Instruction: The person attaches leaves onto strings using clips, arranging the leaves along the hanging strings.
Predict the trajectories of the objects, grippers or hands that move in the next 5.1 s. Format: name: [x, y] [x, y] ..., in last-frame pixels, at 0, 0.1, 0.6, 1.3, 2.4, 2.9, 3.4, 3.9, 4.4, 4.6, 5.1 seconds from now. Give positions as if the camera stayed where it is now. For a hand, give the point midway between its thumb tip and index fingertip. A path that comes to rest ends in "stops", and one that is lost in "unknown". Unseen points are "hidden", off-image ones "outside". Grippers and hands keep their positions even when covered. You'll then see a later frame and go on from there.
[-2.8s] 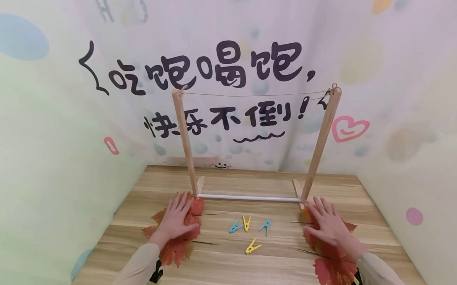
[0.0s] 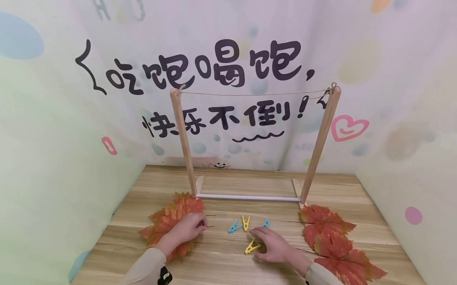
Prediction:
red-orange leaf: [164, 231] [164, 229] [179, 217] [189, 193] [193, 184] [193, 179] [194, 171] [196, 162] [198, 155] [198, 155] [201, 149]
yellow clothespin: [251, 248] [251, 248] [252, 248] [250, 247] [259, 236] [259, 226] [260, 212] [259, 201] [255, 179] [251, 161] [244, 127]
left hand: [206, 227] [207, 224] [205, 194] [205, 167] [204, 156] [203, 148] [204, 140] [204, 130] [204, 121] [203, 120] [202, 114]
right hand: [251, 242] [250, 242] [249, 246] [251, 247] [260, 236] [259, 226] [258, 213] [258, 202] [253, 178] [250, 163] [245, 130]

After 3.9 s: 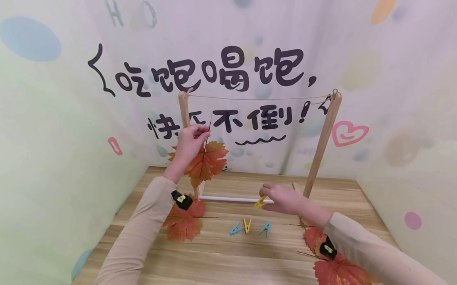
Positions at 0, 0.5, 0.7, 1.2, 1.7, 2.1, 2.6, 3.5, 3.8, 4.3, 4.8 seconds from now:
red-orange leaf: [204, 161] [206, 154] [206, 153] [209, 148] [209, 147] [211, 146] [210, 145] [213, 143] stops
yellow clothespin: [261, 202] [258, 179] [255, 162] [249, 129] [242, 112] [234, 102] [227, 95] [219, 94] [217, 96] stops
left hand: [210, 131] [210, 123] [209, 121] [208, 116] [208, 114] stops
right hand: [261, 202] [256, 178] [254, 164] [250, 132] [245, 114] [236, 102] [229, 96] [221, 94] [220, 96] [218, 97] [221, 93]

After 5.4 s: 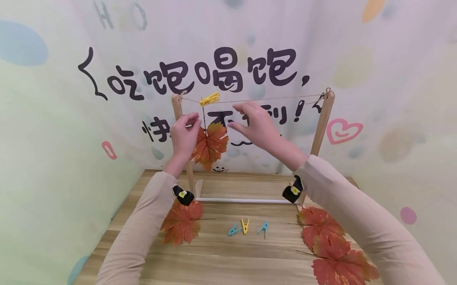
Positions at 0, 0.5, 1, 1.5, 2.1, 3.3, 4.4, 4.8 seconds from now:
red-orange leaf: [182, 222] [182, 222] [182, 222] [182, 222] [182, 222] [178, 219] [187, 237] [193, 232]
left hand: [199, 117] [201, 135] [201, 155] [202, 176] [202, 195] [213, 219] [213, 214] [218, 212]
right hand: [230, 116] [246, 152] [259, 185] [264, 207] [260, 219] [258, 233] stops

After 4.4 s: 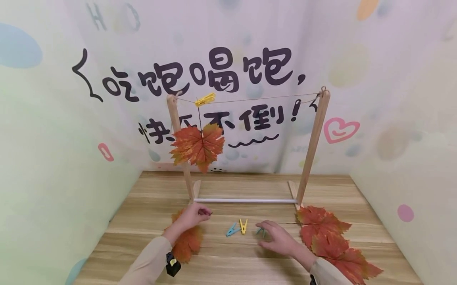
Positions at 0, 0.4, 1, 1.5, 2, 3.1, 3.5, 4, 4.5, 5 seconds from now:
red-orange leaf: [184, 238] [190, 233] [191, 235] [197, 245] [200, 246] [224, 203] [229, 192] [230, 179] [231, 165] [231, 157]
blue clothespin: [262, 231] [262, 231] [261, 233] [258, 240] [257, 247] [267, 190] [267, 169] [261, 156] [259, 143] [257, 137]
left hand: [210, 215] [215, 212] [215, 212] [219, 216] [223, 214] [229, 175] [234, 162] [236, 147] [235, 133] [233, 122]
right hand: [256, 233] [258, 233] [258, 234] [254, 245] [253, 251] [264, 191] [265, 169] [259, 155] [259, 141] [257, 135]

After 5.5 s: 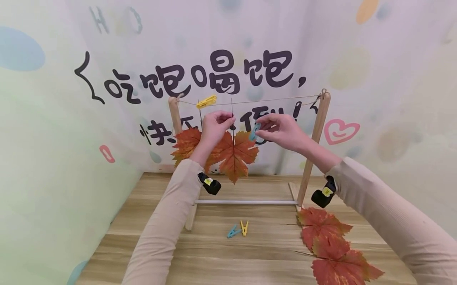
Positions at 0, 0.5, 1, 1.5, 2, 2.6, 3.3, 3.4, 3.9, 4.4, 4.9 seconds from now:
blue clothespin: [255, 132] [247, 122] [247, 106] [244, 97] [239, 98] [236, 100] stops
left hand: [233, 118] [233, 117] [232, 116] [233, 117] [233, 116] [233, 116] [230, 117] [229, 117] [229, 135] [228, 164] [227, 182]
right hand: [255, 129] [250, 118] [251, 101] [249, 91] [244, 91] [241, 92] [241, 98] [242, 101] [256, 143] [273, 179] [283, 205]

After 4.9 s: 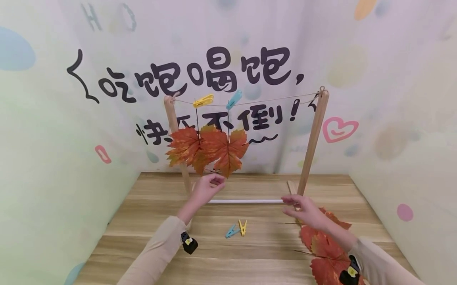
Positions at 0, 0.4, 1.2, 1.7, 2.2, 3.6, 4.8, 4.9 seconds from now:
red-orange leaf: [335, 267] [335, 267] [337, 263] [335, 263] [331, 261] [315, 253] [314, 224] [311, 223]
blue clothespin: [231, 232] [231, 232] [231, 232] [231, 232] [231, 232] [229, 227] [225, 217] [225, 216]
left hand: [224, 182] [224, 191] [229, 206] [229, 210] [232, 216] [233, 223] [227, 213] [226, 212]
right hand: [281, 205] [288, 219] [290, 247] [292, 248] [290, 237] [276, 227] [271, 189] [270, 183]

